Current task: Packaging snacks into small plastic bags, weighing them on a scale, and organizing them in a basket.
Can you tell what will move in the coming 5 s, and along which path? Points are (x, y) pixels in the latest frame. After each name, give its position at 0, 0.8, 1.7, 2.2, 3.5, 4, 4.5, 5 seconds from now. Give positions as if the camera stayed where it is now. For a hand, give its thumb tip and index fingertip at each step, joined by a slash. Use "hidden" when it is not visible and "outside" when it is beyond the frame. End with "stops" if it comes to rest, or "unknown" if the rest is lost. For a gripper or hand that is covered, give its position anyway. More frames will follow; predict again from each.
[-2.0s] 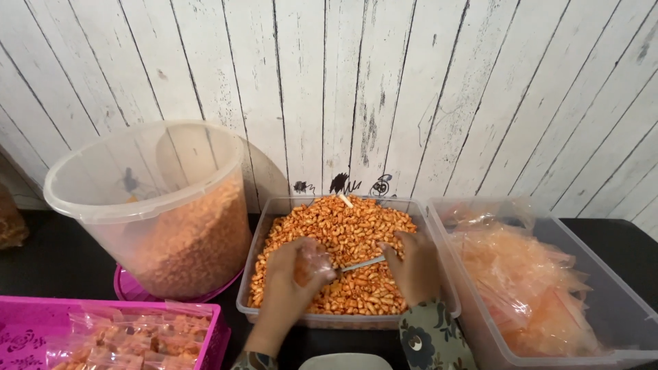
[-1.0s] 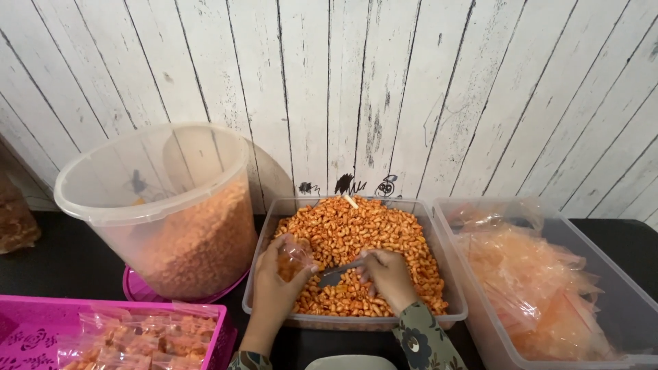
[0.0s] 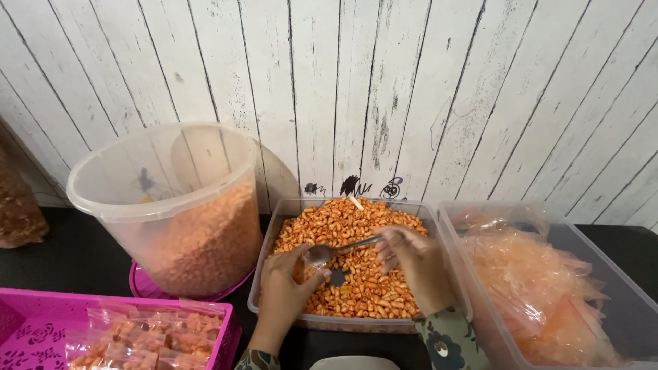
metal spoon: (350, 248) (364, 260) (364, 243) (368, 239) (373, 241) (355, 241) (372, 263) (375, 261)
left hand: (326, 274)/(308, 244) (319, 263)/(295, 238) (325, 274)/(304, 241) (323, 271)/(299, 239) (321, 267)/(294, 236) (331, 273)/(305, 240) (325, 262)/(299, 238) (326, 263)/(298, 233)
right hand: (389, 236)/(376, 234) (388, 247)/(383, 249) (406, 230)/(397, 234) (409, 228)/(400, 234) (418, 227)/(407, 234) (401, 229)/(390, 231) (404, 246)/(398, 247) (415, 242)/(406, 249)

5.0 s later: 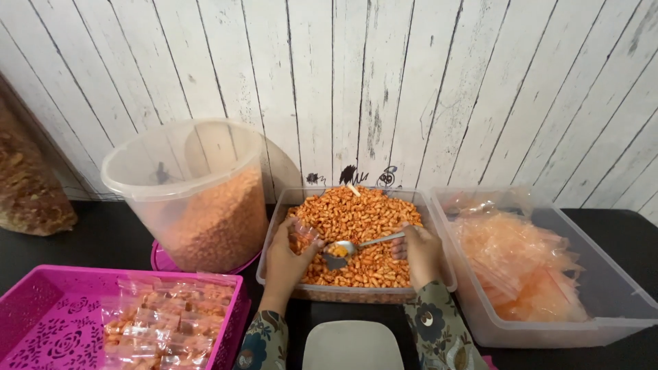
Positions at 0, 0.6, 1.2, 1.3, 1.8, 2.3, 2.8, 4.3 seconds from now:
metal spoon: (368, 243) (346, 213) (369, 250) (359, 252) stops
small clear zip bag: (303, 238) (301, 240) (312, 243) (320, 246) (351, 289) (354, 369) outside (356, 363)
left hand: (321, 243)/(296, 218) (324, 243)/(300, 219) (332, 228)/(311, 217) (332, 231)/(312, 220) (350, 263)/(339, 246) (334, 326)/(327, 309) (327, 328)/(325, 316) (356, 340)/(356, 343)
right hand: (404, 225)/(397, 232) (384, 206)/(376, 208) (399, 237)/(426, 232) (392, 236)/(414, 229) (352, 278)/(347, 273) (356, 324)/(356, 315) (366, 328)/(364, 317) (363, 333)/(359, 329)

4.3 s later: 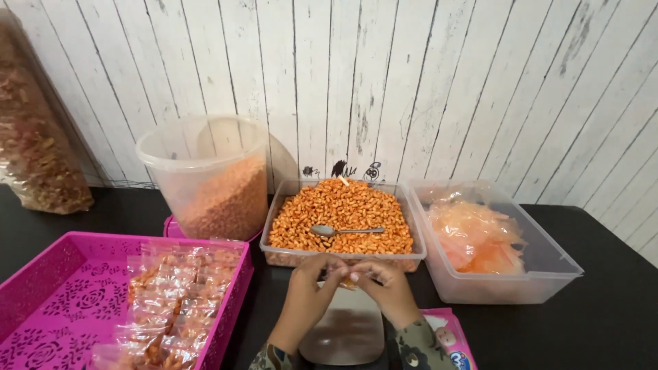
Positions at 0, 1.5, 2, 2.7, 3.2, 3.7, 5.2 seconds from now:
small clear zip bag: (347, 277) (102, 302) (116, 301) (125, 298) stops
small clear zip bag: hidden hidden hidden hidden hidden (458, 240) (466, 204)
left hand: (347, 266)/(346, 273) (95, 288)/(102, 277) (119, 283)/(118, 268) (285, 233)/(284, 221) (435, 240)/(437, 234) (440, 237)/(442, 233) (443, 218)/(433, 194)
right hand: (352, 274)/(348, 272) (129, 284)/(136, 291) (141, 286)/(154, 285) (302, 231)/(307, 228) (474, 232)/(471, 230) (450, 253)/(459, 241) (489, 201)/(489, 203)

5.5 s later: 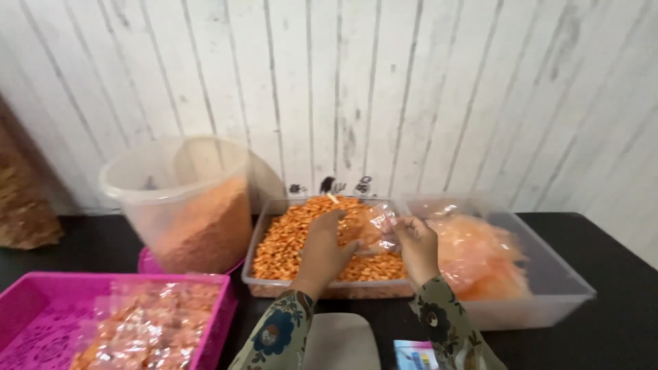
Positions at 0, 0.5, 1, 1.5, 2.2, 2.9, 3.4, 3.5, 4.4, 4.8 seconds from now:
metal spoon: (341, 252) (341, 252) (341, 252) (341, 252) (341, 252) (341, 252) (338, 246) (337, 241) (345, 229) (341, 224)
small clear zip bag: (372, 227) (325, 233) (322, 222) (322, 228) (318, 233) (301, 229) (283, 228) (282, 229) (289, 233) (303, 242)
left hand: (359, 244)/(344, 213) (297, 229)/(294, 217) (318, 232)/(318, 235) (317, 235)/(318, 236) (327, 245)/(319, 213) (313, 234)/(302, 211) (294, 231)/(274, 208) (296, 231)/(274, 208) (301, 238)/(284, 212) (315, 247)/(303, 222)
right hand: (394, 218)/(393, 224) (343, 228)/(341, 236) (316, 237)/(319, 243) (318, 243)/(326, 246) (325, 235)/(326, 236) (349, 235)/(358, 233) (362, 241)/(360, 237) (359, 228)/(360, 228) (378, 211)/(372, 217) (373, 205)/(366, 212)

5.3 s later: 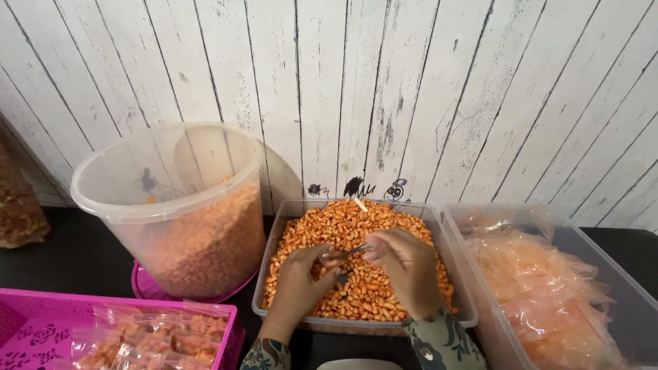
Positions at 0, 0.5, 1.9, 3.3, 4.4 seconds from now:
metal spoon: (352, 252) (376, 248) (359, 234) (380, 239) (364, 262)
small clear zip bag: (325, 266) (307, 254) (314, 257) (312, 254) (306, 253)
left hand: (336, 271)/(333, 249) (318, 253)/(304, 233) (327, 263)/(312, 233) (322, 261)/(306, 231) (320, 255)/(301, 229)
right hand: (378, 241)/(369, 238) (413, 231)/(413, 227) (407, 224)/(405, 220) (430, 223)/(424, 228) (401, 241)/(400, 239)

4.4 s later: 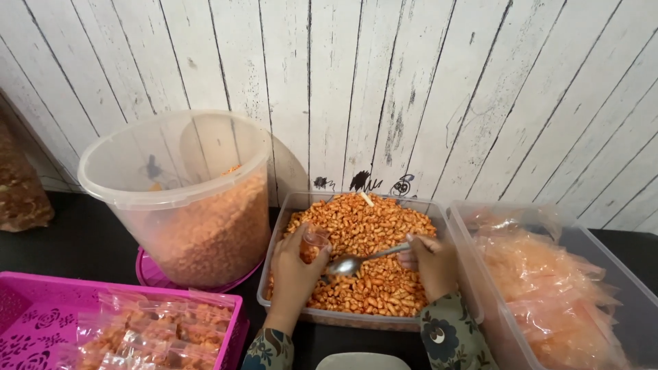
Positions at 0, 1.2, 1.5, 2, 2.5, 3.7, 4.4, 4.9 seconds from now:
metal spoon: (370, 257) (386, 229) (385, 263) (378, 278) stops
small clear zip bag: (313, 246) (318, 249) (314, 247) (346, 290) (375, 360) outside outside outside
left hand: (327, 248)/(308, 221) (333, 252)/(317, 226) (338, 249)/(317, 223) (354, 255)/(348, 266) (362, 312)/(356, 313) (303, 342)/(304, 335) (302, 343)/(304, 339) outside/(349, 343)
right hand: (409, 237)/(407, 235) (435, 220)/(428, 223) (411, 250)/(415, 251) (386, 265)/(383, 260) (375, 329)/(372, 320) (418, 340)/(412, 342) (419, 345)/(413, 343) (388, 352)/(387, 352)

